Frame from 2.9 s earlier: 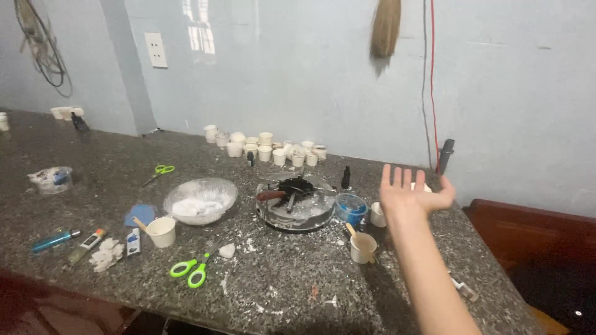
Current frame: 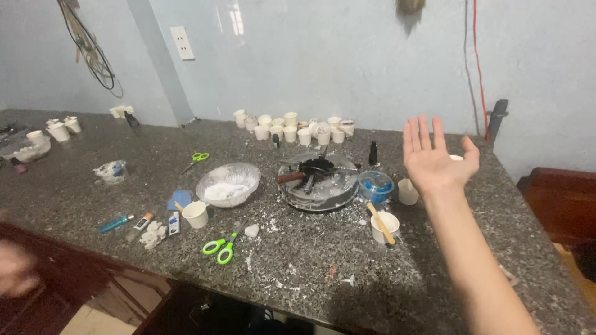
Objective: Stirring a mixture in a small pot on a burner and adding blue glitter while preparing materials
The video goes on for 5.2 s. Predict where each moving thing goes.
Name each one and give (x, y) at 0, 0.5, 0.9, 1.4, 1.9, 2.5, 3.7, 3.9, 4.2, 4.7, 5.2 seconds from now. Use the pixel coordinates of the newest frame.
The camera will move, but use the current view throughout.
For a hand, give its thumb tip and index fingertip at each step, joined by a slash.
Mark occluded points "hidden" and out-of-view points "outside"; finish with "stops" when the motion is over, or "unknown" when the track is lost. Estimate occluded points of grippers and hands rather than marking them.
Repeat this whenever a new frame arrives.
small black pot with wooden handle: (314, 169) (314, 169) (314, 169) (314, 169) (312, 170) (311, 163) (328, 223) (327, 220) (329, 210) stops
clear plastic tub of blue gel: (375, 186) (375, 186) (375, 186) (375, 186) (373, 189) (372, 188) (380, 157) (379, 155) (373, 154) (366, 150) (367, 146)
metal spoon: (341, 169) (341, 169) (341, 169) (341, 169) (341, 169) hidden (339, 242) (337, 243) (338, 243) (329, 228) (328, 238)
left hand: (6, 223)/(44, 199) (256, 125)/(253, 135) (278, 124)/(268, 142) (268, 166)/(264, 178) (293, 182)/(282, 190) (285, 162)/(280, 177) (291, 226)/(292, 231) (289, 226)/(283, 229) (319, 244)/(333, 228) (329, 218)/(335, 222) (300, 239)/(310, 235)
right hand: (464, 136)/(436, 119) (425, 89)/(406, 84) (388, 141)/(386, 143) (377, 190)/(390, 171) (373, 201)/(383, 177) (370, 201)/(379, 175) (381, 178)/(382, 137) (382, 175)/(382, 133) (373, 174)/(375, 131) (365, 173)/(367, 125) (364, 167)/(368, 123)

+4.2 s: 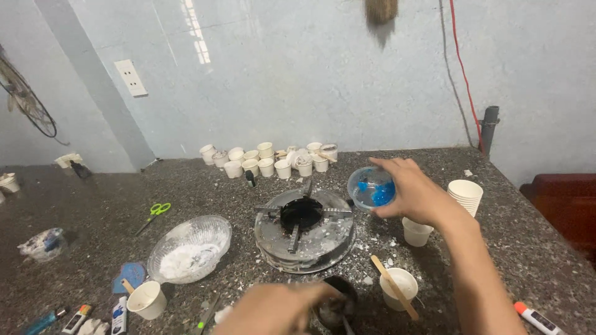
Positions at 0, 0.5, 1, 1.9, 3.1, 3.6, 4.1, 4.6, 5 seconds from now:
clear plastic tub of blue gel: (372, 189) (363, 187) (364, 184) (360, 182) (336, 203) (331, 209) (324, 201) (353, 186) (360, 185)
large green-handled scissors: (204, 322) (204, 322) (201, 323) (198, 325) (304, 229) (324, 239) (310, 289) stops
metal spoon: (346, 325) (333, 307) (339, 325) stops
left hand: (322, 332)/(336, 300) (330, 293)/(340, 297) (295, 333)/(307, 321) outside/(185, 321) (305, 249)/(294, 230) (328, 248)/(310, 246) (303, 244)/(289, 255) (297, 277)/(266, 298) (312, 285)/(283, 308)
right hand: (376, 215)/(369, 160) (367, 217)/(360, 156) (365, 212)/(361, 154) (365, 216)/(358, 152) (342, 241)/(335, 179) (338, 244)/(331, 184) (323, 237)/(332, 180) (344, 217)/(355, 159) (349, 215)/(360, 157)

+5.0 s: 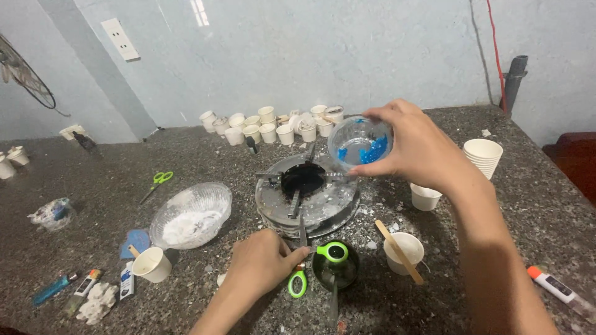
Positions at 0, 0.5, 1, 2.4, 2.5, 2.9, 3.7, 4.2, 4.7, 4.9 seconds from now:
clear plastic tub of blue gel: (360, 144) (370, 141) (370, 141) (364, 152) (365, 151) (353, 148) (318, 171) (314, 171) (366, 150) (368, 150)
large green-handled scissors: (308, 256) (309, 258) (302, 256) (271, 284) (266, 288) (220, 201) (289, 202) (292, 197) (285, 178) (292, 193)
left hand: (312, 251)/(282, 274) (305, 261)/(299, 275) (294, 263)/(299, 270) (253, 316)/(247, 306) (247, 322)/(243, 304) (211, 237)/(213, 238) (280, 224)/(252, 231) (291, 216)/(265, 224) (286, 191)/(259, 208) (295, 202)/(264, 210)
right hand: (349, 178)/(363, 114) (360, 173)/(371, 113) (361, 172)/(372, 112) (360, 186)/(364, 124) (360, 185)/(364, 123) (353, 187)/(348, 120) (337, 204)/(311, 141) (336, 203)/(306, 142) (370, 188)/(367, 124) (371, 185)/(368, 119)

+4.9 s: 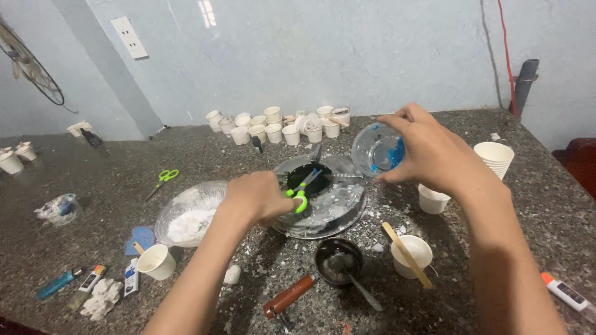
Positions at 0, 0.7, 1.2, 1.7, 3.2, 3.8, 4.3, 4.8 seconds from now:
clear plastic tub of blue gel: (378, 150) (380, 145) (371, 142) (351, 150) (347, 152) (347, 154) (343, 156) (358, 153)
large green-handled scissors: (300, 192) (291, 191) (308, 163) (330, 175) (313, 169) (315, 173) (316, 172) (306, 174)
left hand: (303, 201)/(272, 209) (292, 200)/(258, 205) (305, 183)/(274, 195) (330, 194)/(280, 195) (316, 186)/(267, 193) (307, 190)/(273, 188) (304, 186)/(276, 188) (294, 191)/(267, 199)
right hand: (380, 185)/(378, 119) (379, 182)/(381, 114) (374, 182)/(360, 111) (358, 190)/(345, 120) (352, 190)/(341, 122) (355, 194)/(336, 123) (351, 198)/(332, 123) (367, 192)/(352, 122)

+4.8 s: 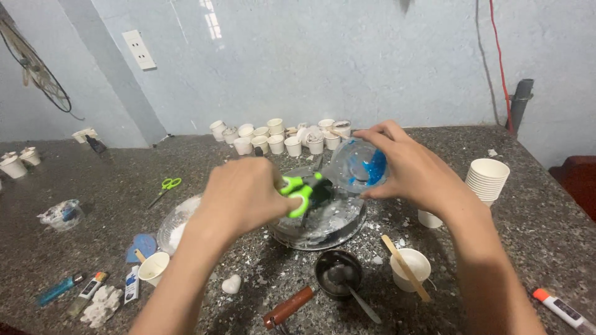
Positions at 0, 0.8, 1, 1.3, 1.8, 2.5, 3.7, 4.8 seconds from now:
clear plastic tub of blue gel: (359, 166) (351, 168) (351, 168) (340, 173) (323, 179) (377, 164) (376, 160) (359, 159)
large green-handled scissors: (308, 185) (320, 184) (308, 193) (310, 200) (308, 207) (287, 194) (277, 190) (327, 190)
left hand: (296, 202)/(270, 209) (295, 196)/(279, 195) (289, 209)/(262, 204) (302, 216)/(271, 205) (300, 221)/(274, 210) (281, 206)/(256, 203) (258, 199)/(250, 194) (315, 216)/(281, 222)
right hand: (366, 204)/(353, 136) (362, 204)/(341, 137) (366, 203)/(340, 137) (363, 204)/(327, 146) (352, 209)/(313, 155) (387, 197)/(373, 134) (384, 199)/(371, 131) (363, 202)/(353, 131)

